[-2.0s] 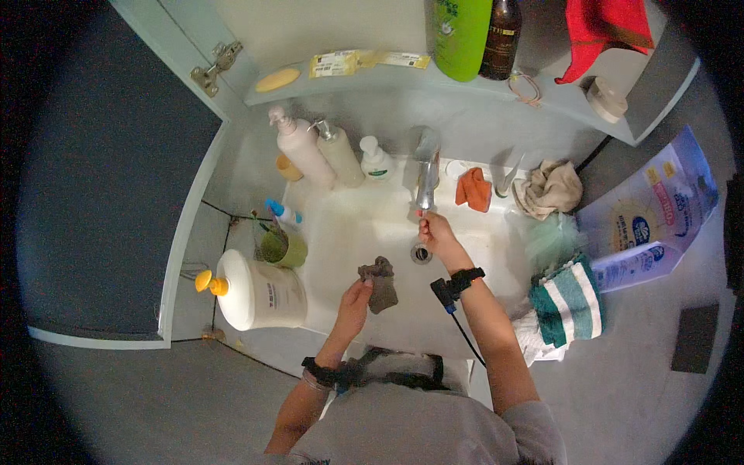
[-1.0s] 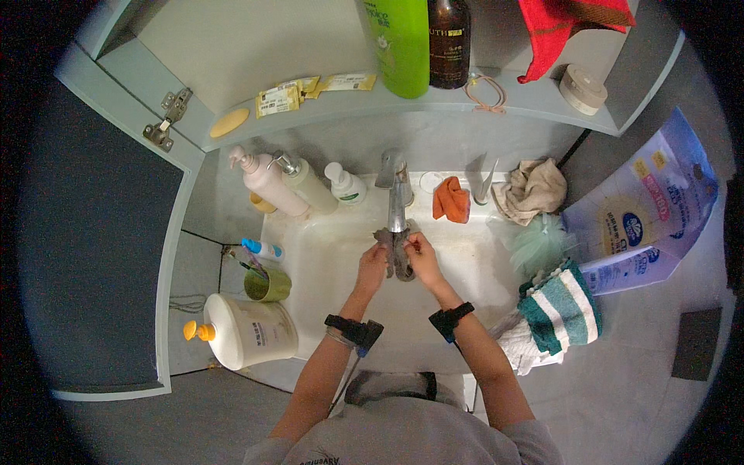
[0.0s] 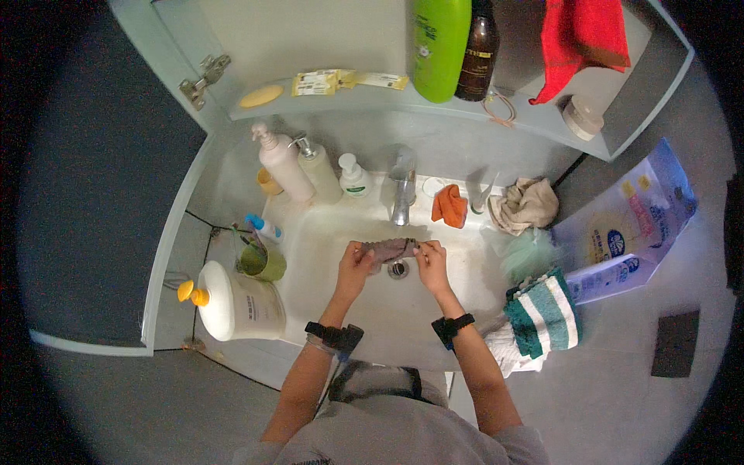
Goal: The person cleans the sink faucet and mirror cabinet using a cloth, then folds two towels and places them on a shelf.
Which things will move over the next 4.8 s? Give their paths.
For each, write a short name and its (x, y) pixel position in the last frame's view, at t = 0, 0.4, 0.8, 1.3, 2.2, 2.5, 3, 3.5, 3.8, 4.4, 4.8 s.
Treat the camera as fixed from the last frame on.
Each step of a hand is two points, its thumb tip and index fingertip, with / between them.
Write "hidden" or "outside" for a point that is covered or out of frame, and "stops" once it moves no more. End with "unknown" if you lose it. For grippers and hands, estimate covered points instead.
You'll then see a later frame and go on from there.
small gray cloth: (389, 250) (389, 273) (396, 284) (391, 292) (405, 283) (406, 282) (394, 256) (408, 261) (405, 259) (409, 261) (411, 255)
left hand: (372, 252)/(367, 252) (376, 281)/(370, 266) (369, 290)/(365, 286) (351, 295)/(349, 293) (365, 286)/(366, 284) (364, 292)/(373, 286) (387, 247)/(394, 250) (398, 249)/(398, 243) (394, 238)/(396, 240) (400, 251)/(397, 248) (403, 247)/(399, 244)
right hand: (417, 249)/(418, 242) (401, 274)/(408, 265) (417, 282)/(414, 268) (428, 287)/(430, 290) (446, 282)/(449, 283) (436, 271)/(441, 272) (401, 244)/(404, 245) (426, 242)/(414, 248) (419, 242)/(410, 248) (417, 252)/(420, 251) (413, 234)/(413, 240)

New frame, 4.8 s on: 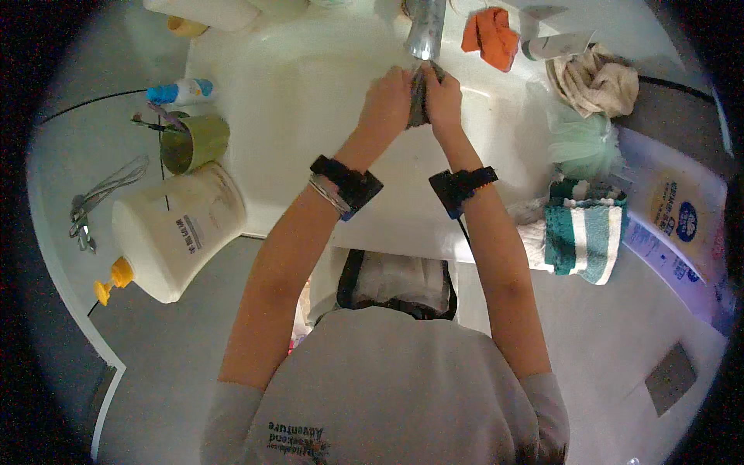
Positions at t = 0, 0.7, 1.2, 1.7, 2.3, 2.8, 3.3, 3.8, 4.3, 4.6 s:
right hand: (424, 67)/(422, 73) (409, 78)/(405, 84) (419, 76)/(417, 85) (428, 81)/(425, 88) (428, 72)/(431, 80) (422, 72)/(412, 82) (411, 78)/(405, 91) (412, 78)/(406, 90) (414, 79)/(412, 88) (416, 80)/(416, 90)

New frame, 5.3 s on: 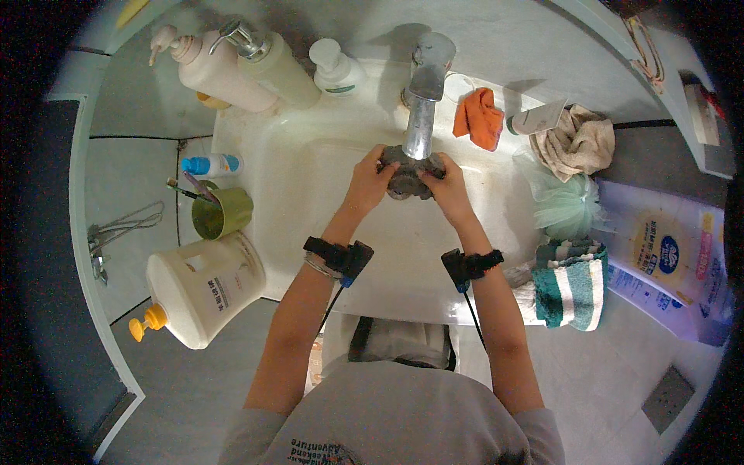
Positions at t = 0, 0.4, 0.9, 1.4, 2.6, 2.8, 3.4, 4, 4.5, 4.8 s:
small gray cloth: (409, 176) (419, 178) (400, 181) (415, 182) (397, 179) (396, 175) (400, 180) (398, 177) (392, 176) (394, 183)
left hand: (397, 162)/(392, 153) (407, 163)/(405, 176) (402, 152)/(398, 163) (402, 160)/(399, 171) (386, 154)/(381, 159) (371, 154)/(379, 157) (384, 158)/(396, 163) (394, 157)/(390, 160) (386, 157)/(385, 161) (393, 153)/(392, 162)
right hand: (417, 168)/(422, 164) (424, 150)/(426, 157) (405, 166)/(405, 171) (415, 156)/(412, 162) (406, 164)/(405, 168) (414, 164)/(409, 168) (415, 158)/(408, 164) (408, 164)/(406, 155) (409, 161)/(407, 165) (403, 161)/(403, 173)

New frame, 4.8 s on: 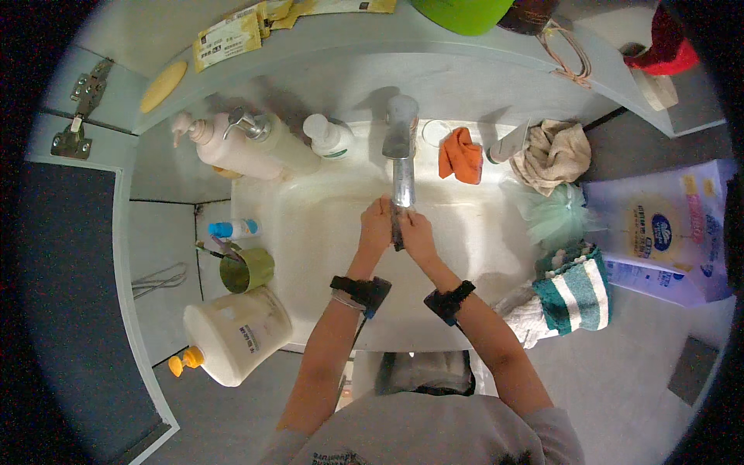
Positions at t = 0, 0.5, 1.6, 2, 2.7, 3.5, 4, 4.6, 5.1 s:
small gray cloth: (396, 229) (410, 230) (411, 213) (408, 225) (401, 212) (415, 240) (411, 235) hidden hidden
left hand: (391, 202)/(392, 210) (405, 212)/(400, 220) (409, 199)/(407, 206) (401, 207)/(396, 207) (376, 205)/(365, 167) (401, 241)/(412, 231) (393, 229)/(392, 218) (414, 233)/(412, 233) (416, 245)/(412, 244)
right hand: (401, 208)/(404, 218) (408, 203)/(408, 215) (414, 196)/(407, 207) (411, 202)/(403, 210) (411, 193)/(392, 193) (428, 222)/(427, 224) (428, 228)/(422, 223) (419, 224)/(407, 236) (417, 223)/(407, 237)

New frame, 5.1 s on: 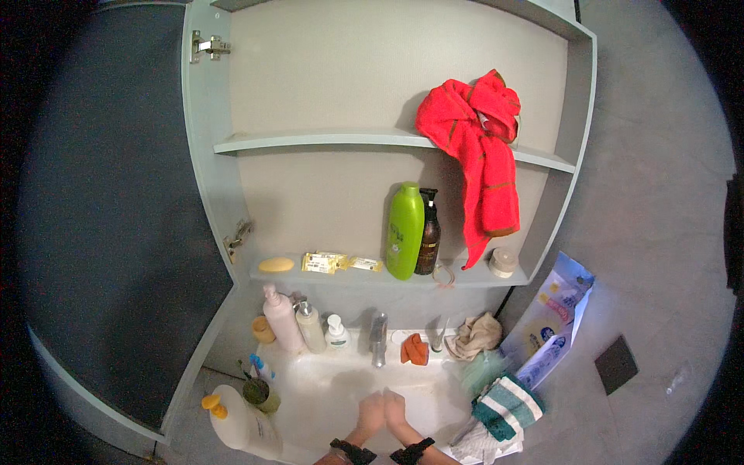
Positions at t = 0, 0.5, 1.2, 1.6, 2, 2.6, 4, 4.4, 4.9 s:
small gray cloth: hidden hidden (385, 412) (383, 410) (379, 406) (395, 399) (390, 396) (373, 411) (359, 417)
left hand: (385, 394)/(382, 400) (384, 408)/(383, 405) (385, 421)/(385, 399) (379, 419)/(378, 400) (373, 412)/(374, 395) (396, 413)/(397, 399) (391, 400)/(386, 390) (367, 397)/(375, 395) (355, 394)/(367, 393)
right hand: (386, 389)/(379, 399) (377, 420)/(374, 399) (381, 420)/(382, 405) (377, 422)/(381, 405) (381, 406)/(379, 400) (402, 386)/(393, 381) (393, 387)/(389, 396) (373, 407)/(383, 383) (403, 398)/(405, 387)

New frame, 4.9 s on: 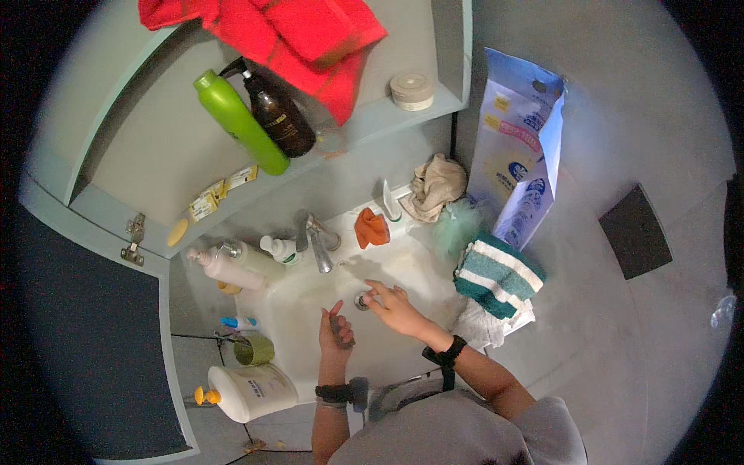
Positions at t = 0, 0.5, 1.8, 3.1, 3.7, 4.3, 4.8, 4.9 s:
small gray cloth: (341, 332) (343, 340) (351, 319) (316, 326) (334, 327) stops
red towel: (302, 35) (302, 35) hidden outside (494, 231) (483, 236) (466, 220) (464, 221)
left hand: (324, 310)/(339, 302) (326, 320)/(333, 309) (352, 325)/(338, 307) (316, 330)/(302, 318) (331, 331)/(319, 316) (343, 329)/(331, 312) (335, 330)/(323, 315) (336, 330)/(323, 314)
right hand: (368, 300)/(369, 283) (374, 304)/(372, 292) (351, 282)/(350, 270) unknown

